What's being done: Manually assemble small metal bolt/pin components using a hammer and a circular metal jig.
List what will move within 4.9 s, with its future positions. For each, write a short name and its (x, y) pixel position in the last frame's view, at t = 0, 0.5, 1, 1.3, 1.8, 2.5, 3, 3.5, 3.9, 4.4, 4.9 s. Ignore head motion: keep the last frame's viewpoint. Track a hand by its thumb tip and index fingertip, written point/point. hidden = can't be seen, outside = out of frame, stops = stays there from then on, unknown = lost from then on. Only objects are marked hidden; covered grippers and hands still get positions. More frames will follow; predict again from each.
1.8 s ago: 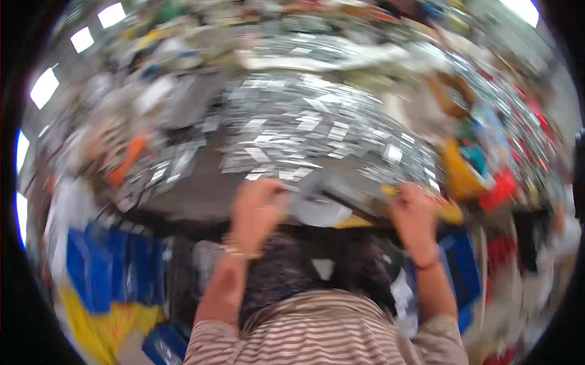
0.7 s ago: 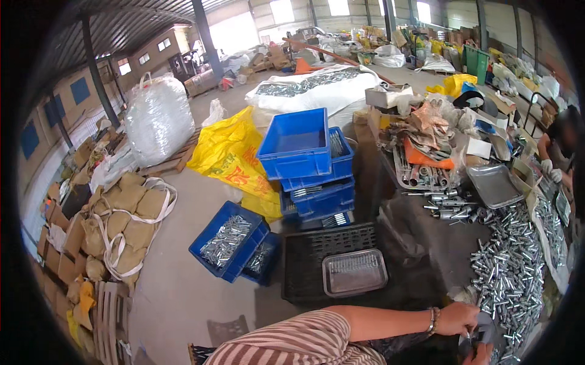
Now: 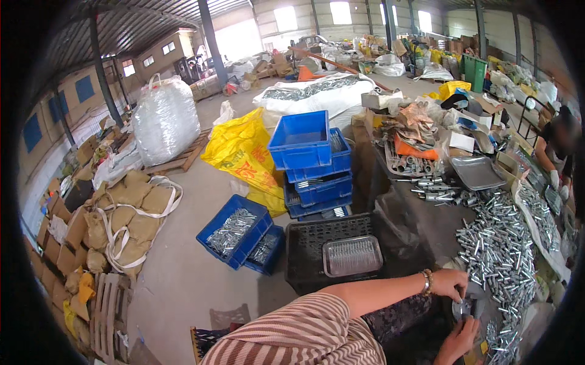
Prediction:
short silver metal socket: (460, 294) (461, 292) (465, 295) (462, 297) (452, 303) (451, 303) (451, 303) (448, 304) (446, 292) (457, 304) (460, 312)
thin silver metal rod: (463, 310) (464, 309) (465, 311) (461, 313) (454, 316) (456, 312) (456, 311) (451, 319) (450, 309) (458, 320) (460, 326)
left hand: (455, 304)/(458, 298) (458, 300)/(461, 294) (459, 305)/(461, 298) (457, 309)/(459, 302) (450, 304)/(452, 302) (446, 301)/(452, 298) (447, 302)/(454, 299) (446, 302)/(451, 299) (445, 295)/(447, 292) (453, 314)/(454, 308) (455, 318)/(456, 313)
right hand: (461, 324)/(468, 317) (464, 322)/(468, 319) (468, 320)/(473, 318) (465, 324)/(472, 322) (458, 328)/(463, 325) (456, 323)/(460, 321) (456, 321)/(460, 319) (474, 342)/(478, 341) (478, 339)/(483, 339) (482, 341)/(490, 341) unknown

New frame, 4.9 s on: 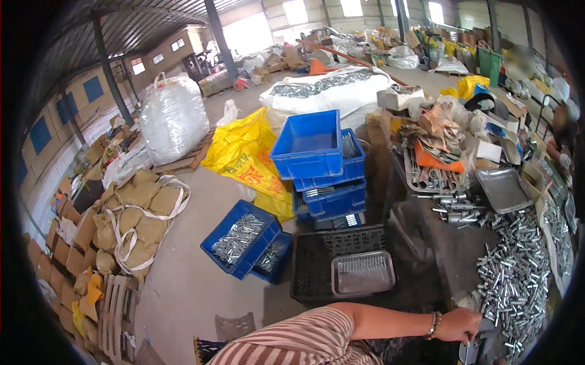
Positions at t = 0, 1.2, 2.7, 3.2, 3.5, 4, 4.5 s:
dark-handled hammer: (483, 345) (483, 345) (474, 355) (481, 341) (465, 362) (484, 340) (484, 340)
short silver metal socket: (469, 338) (464, 331) hidden (467, 329) (466, 330) (463, 332) (453, 319)
thin silver metal rod: (466, 353) (466, 340) hidden (468, 341) (461, 344) (448, 349) (435, 339)
left hand: (463, 344)/(465, 339) (459, 331)/(464, 328) (456, 333)/(456, 332) (465, 334)/(466, 331) (463, 341)/(464, 338) (453, 334)/(463, 316) (447, 328)/(453, 309)

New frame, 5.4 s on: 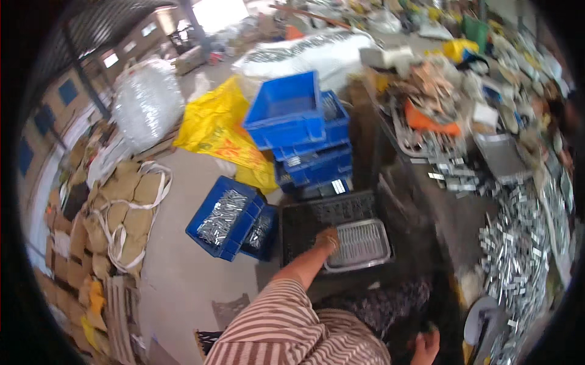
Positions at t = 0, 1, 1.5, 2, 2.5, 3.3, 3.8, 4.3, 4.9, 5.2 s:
short silver metal socket: hidden hidden hidden hidden hidden (477, 291) (466, 312) stops
left hand: (327, 237)/(326, 235) (337, 243)/(337, 232) (359, 231)/(353, 228) (434, 245)/(436, 233) (476, 264)/(479, 257) (480, 291)/(485, 285) (462, 312)/(469, 307) (463, 313)/(469, 310) stops
right hand: (420, 334)/(427, 322) (415, 327)/(419, 318) (415, 331)/(417, 323) (414, 337)/(423, 327) (427, 355)/(437, 347) outside (467, 341)/(471, 340) (467, 337)/(470, 335) (466, 332)/(469, 330) (484, 350)/(486, 350)

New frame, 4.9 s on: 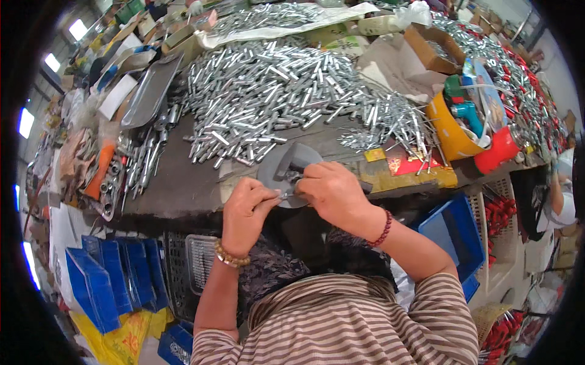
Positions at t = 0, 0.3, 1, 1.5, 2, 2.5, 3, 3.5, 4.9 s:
dark-handled hammer: (306, 166) (306, 166) (306, 166) (306, 166) (306, 166) (329, 147) (320, 181) (313, 174) (316, 171)
short silver metal socket: (279, 195) (280, 196) (283, 196) (285, 196) (285, 192) (298, 181) (285, 195) (285, 194) (211, 235)
thin silver metal rod: (292, 193) (305, 196) (308, 195) (307, 196) (304, 191) (319, 185) (310, 193) (308, 191) (231, 245)
left hand: (275, 201)/(276, 193) (275, 203)/(275, 195) (277, 201)/(277, 194) (279, 200)/(278, 192) (278, 197)/(278, 190) (298, 185)/(291, 184) (281, 199)/(279, 192) (278, 198)/(279, 191) (216, 237)/(207, 232)
right hand: (306, 195)/(304, 192) (351, 164)/(354, 161) (360, 155)/(364, 146) (325, 177)/(322, 170) (297, 189)/(280, 173) (343, 160)/(332, 141) (338, 192)/(333, 178) (334, 185)/(321, 175) (325, 192)/(320, 171)

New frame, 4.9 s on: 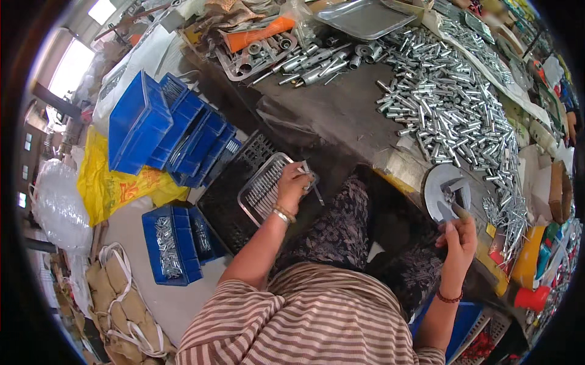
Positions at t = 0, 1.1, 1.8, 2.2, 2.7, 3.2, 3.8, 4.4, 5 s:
short silver metal socket: hidden hidden hidden hidden (412, 154) (429, 199) stops
left hand: (312, 176)/(304, 165) (262, 144)/(262, 144) (405, 152)/(410, 140) (404, 152)/(409, 141) (408, 158)/(412, 148) (426, 201)/(427, 193) (420, 200)/(424, 194) stops
right hand: (448, 226)/(455, 207) (436, 224)/(440, 209) (437, 253)/(443, 241) (501, 266)/(503, 262) (489, 255)/(494, 252) (447, 224)/(448, 222) (443, 222)/(444, 218) (488, 228)/(491, 225) (487, 227)/(490, 219)

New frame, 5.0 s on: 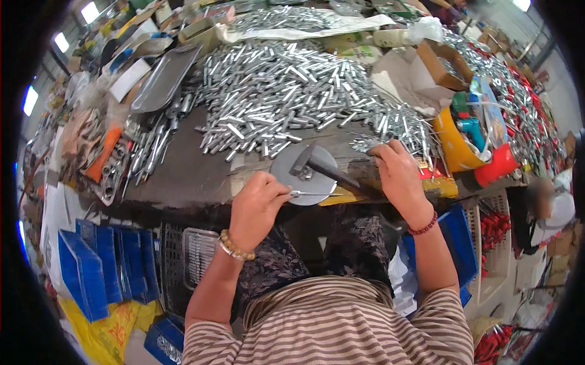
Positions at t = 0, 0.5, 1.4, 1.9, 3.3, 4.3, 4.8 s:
thin silver metal rod: (318, 194) (308, 191) (319, 194) (317, 191) (297, 220) (212, 233) hidden
left hand: (286, 198)/(286, 190) (288, 197)/(286, 191) (287, 195)/(287, 189) (284, 194)/(286, 190) (286, 212)/(267, 188) (208, 236)/(201, 236) (167, 223)/(168, 227)
right hand: (379, 161)/(375, 153) (306, 193)/(301, 176) (345, 183)/(338, 164) (345, 203)/(335, 193) (304, 235)/(304, 225) (340, 188)/(334, 170) (329, 199)/(323, 180)

